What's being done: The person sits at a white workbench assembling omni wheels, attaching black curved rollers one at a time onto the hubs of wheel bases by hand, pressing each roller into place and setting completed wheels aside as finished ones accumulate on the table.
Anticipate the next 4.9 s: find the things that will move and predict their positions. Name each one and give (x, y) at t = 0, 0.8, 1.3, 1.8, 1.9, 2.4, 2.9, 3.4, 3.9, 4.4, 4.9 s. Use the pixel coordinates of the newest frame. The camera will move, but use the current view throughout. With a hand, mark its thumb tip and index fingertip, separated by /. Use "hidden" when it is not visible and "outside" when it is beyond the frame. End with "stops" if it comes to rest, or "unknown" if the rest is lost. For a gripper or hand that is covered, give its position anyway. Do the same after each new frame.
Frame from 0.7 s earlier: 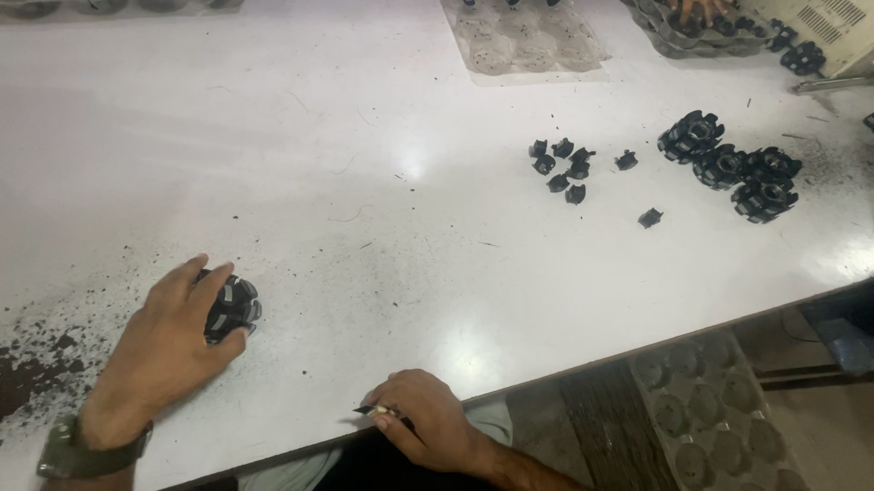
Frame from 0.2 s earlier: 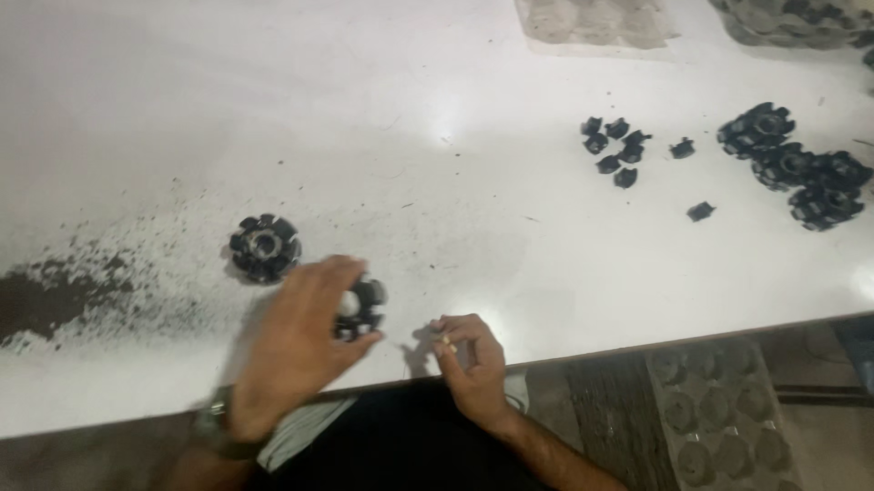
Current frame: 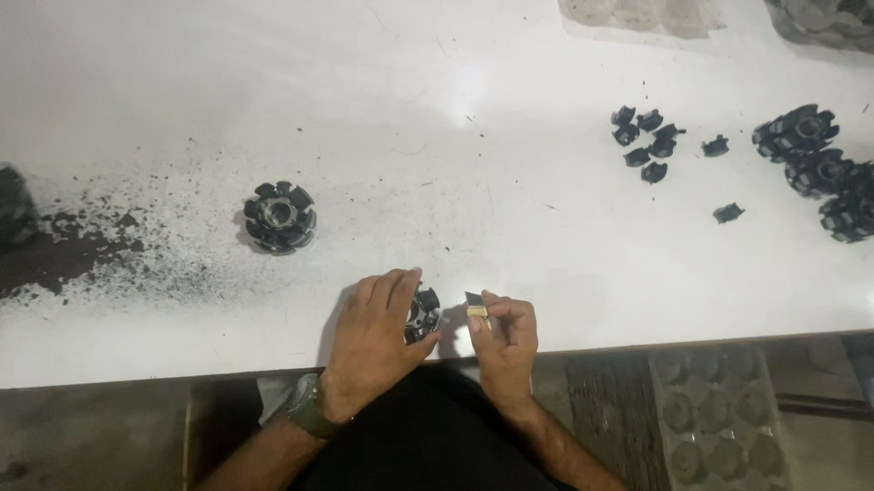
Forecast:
black toothed wheel with metal hub: (408, 314) (408, 322) (411, 327) (411, 325) (411, 329) (416, 325) (414, 324) (410, 322) (406, 324) (413, 332) (411, 332)
small blade tool with taped grip: (477, 310) (445, 333) (444, 334) (443, 339) (442, 339) (449, 336) (443, 332) (446, 322) (442, 326) (435, 339) (436, 340)
left hand: (440, 341)/(416, 269) (413, 323)/(409, 309) (418, 331)/(415, 316) (411, 333)/(412, 319) (417, 336)/(414, 322) (416, 321)/(409, 317) (412, 319)/(401, 312) (408, 316)/(401, 303) (395, 318)/(399, 304) (398, 322)/(397, 306) (394, 332)/(394, 319)
right hand: (471, 320)/(486, 308) (437, 333)/(441, 320) (437, 332)/(438, 319) (434, 336)/(438, 321) (434, 337)/(436, 322) (438, 334)/(446, 322) (438, 330)/(440, 320) (439, 319)/(443, 310) (433, 323)/(436, 311) (429, 340)/(434, 329) (425, 339)/(431, 329)

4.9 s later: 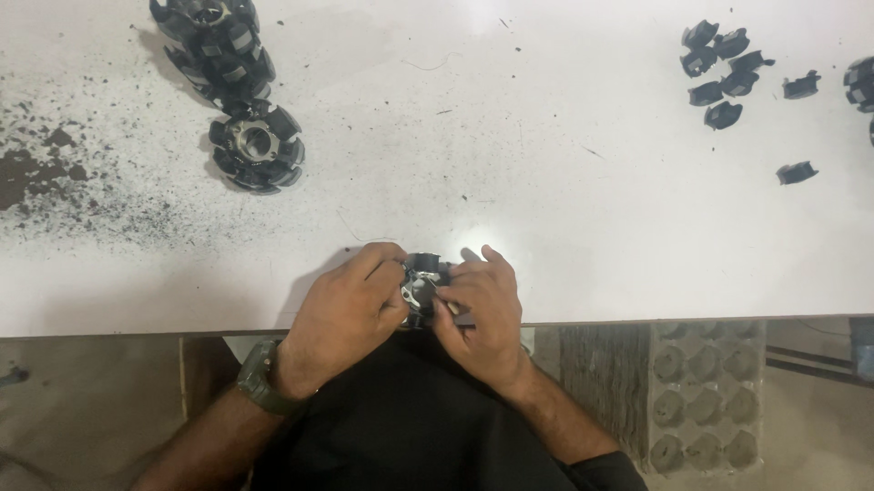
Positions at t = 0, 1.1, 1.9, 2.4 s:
black toothed wheel with metal hub: (418, 291) (560, 201) stops
black toothed wheel with metal hub: (257, 143) (318, 176) (414, 267) (416, 269)
small blade tool with taped grip: (445, 301) (569, 224) (452, 287) (451, 286)
left hand: (398, 290)/(400, 276) (359, 223)/(311, 111) (416, 272)/(411, 259) (425, 275)/(419, 262)
right hand: (433, 299)/(441, 290) (564, 234)/(583, 226) (441, 283)/(448, 271) (442, 282)/(445, 269)

